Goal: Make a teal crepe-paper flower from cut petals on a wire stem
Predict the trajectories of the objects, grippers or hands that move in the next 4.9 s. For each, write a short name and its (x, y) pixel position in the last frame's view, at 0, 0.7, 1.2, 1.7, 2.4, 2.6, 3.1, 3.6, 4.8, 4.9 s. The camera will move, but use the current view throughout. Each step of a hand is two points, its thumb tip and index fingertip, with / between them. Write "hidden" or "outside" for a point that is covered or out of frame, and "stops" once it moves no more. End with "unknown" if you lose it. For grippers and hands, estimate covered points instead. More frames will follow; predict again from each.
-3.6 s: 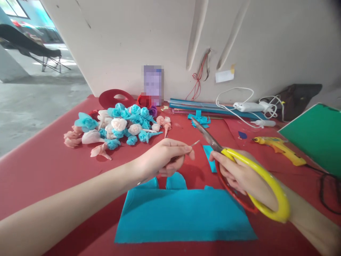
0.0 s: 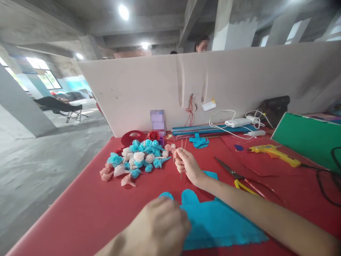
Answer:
large teal crepe-paper sheet: (216, 223) (216, 223) (216, 223) (216, 223) (216, 223) (204, 225) (200, 227) (193, 230) stops
thin wire stem: hidden hidden hidden (161, 177) (159, 162) hidden hidden hidden hidden hidden
bunch of thin wire stems: (183, 147) (174, 156) (158, 171) (140, 188) stops
left hand: (178, 234)/(185, 227) (181, 162)/(179, 156) (179, 164)/(180, 170) (122, 171)/(128, 168) (142, 240)/(163, 227) (148, 246)/(167, 237) (162, 220)/(173, 219) (218, 197)/(219, 196) (219, 197)/(220, 192) (217, 198)/(220, 193)
right hand: (175, 149)/(170, 157) (165, 159)/(164, 165) (159, 167)/(158, 170) (151, 181)/(153, 181) (159, 169)/(159, 171) (197, 176)/(193, 179) (232, 200)/(227, 200) (231, 219)/(224, 200) stops

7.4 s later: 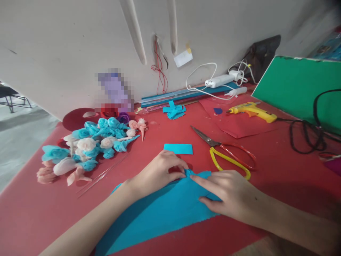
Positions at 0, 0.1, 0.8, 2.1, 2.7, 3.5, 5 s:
teal crepe-paper petal: hidden hidden hidden (185, 172) (188, 172) (175, 171) (183, 174)
left hand: (187, 174)/(189, 172) (187, 175)/(190, 170) (185, 177)/(188, 175) (185, 166)/(184, 167) (188, 175)/(188, 174) (177, 166)/(181, 164) (182, 169)/(190, 168)
right hand: (202, 197)/(191, 178) (201, 196)/(191, 176) (201, 195)/(191, 175) (202, 194)/(192, 175) (202, 195)/(189, 177) (202, 193)/(190, 177) (207, 182)/(197, 178)

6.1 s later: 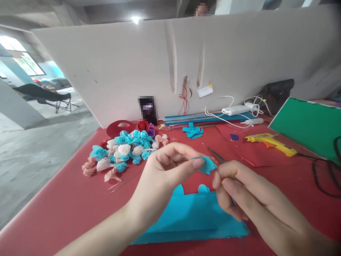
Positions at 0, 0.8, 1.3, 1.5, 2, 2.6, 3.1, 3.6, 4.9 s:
teal crepe-paper petal: (207, 165) (205, 164) (207, 164) (207, 164) (207, 163) (205, 166) (206, 172) (204, 169) (203, 166)
left hand: (202, 159)/(200, 160) (205, 163)/(200, 155) (204, 160)/(202, 159) (205, 160)/(201, 159) (189, 150)/(202, 150) (206, 164)/(204, 152) (203, 161)/(207, 154) (205, 163)/(204, 163) (200, 157)/(202, 156)
right hand: (224, 178)/(218, 197) (213, 179)/(211, 192) (216, 176)/(213, 189) (216, 177)/(211, 190) (214, 174)/(214, 190) (212, 180)/(208, 195) (211, 181)/(206, 195) (214, 181)/(204, 189) (215, 173)/(206, 179)

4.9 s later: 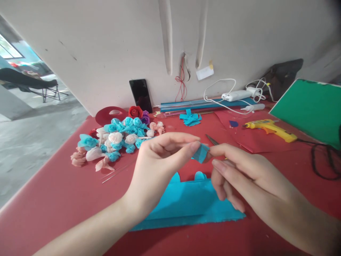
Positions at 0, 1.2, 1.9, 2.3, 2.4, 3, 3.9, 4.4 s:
teal crepe-paper petal: (201, 153) (200, 150) (204, 152) (202, 153) (202, 153) (200, 154) (206, 161) (207, 162)
left hand: (198, 143)/(201, 142) (195, 138)/(202, 138) (202, 148)/(202, 141) (201, 145)/(203, 140) (200, 145)/(202, 141) (197, 143)/(201, 144) (204, 150)/(208, 152) (205, 152)/(209, 153)
right hand: (215, 161)/(204, 168) (212, 159)/(197, 154) (211, 161)/(200, 166) (209, 164)/(194, 159) (210, 163)/(195, 162) (209, 164)/(204, 174) (207, 165)/(216, 190) (212, 167)/(217, 191)

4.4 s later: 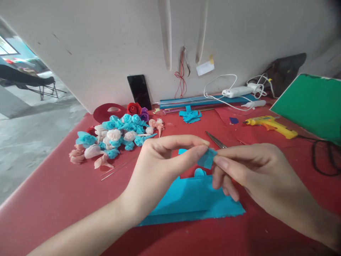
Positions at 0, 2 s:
teal crepe-paper petal: (207, 158) (191, 187)
thin wire stem: (215, 154) (205, 209)
left hand: (206, 148)/(210, 149) (187, 176)/(188, 180)
right hand: (212, 163)/(218, 188) (278, 128)/(282, 125)

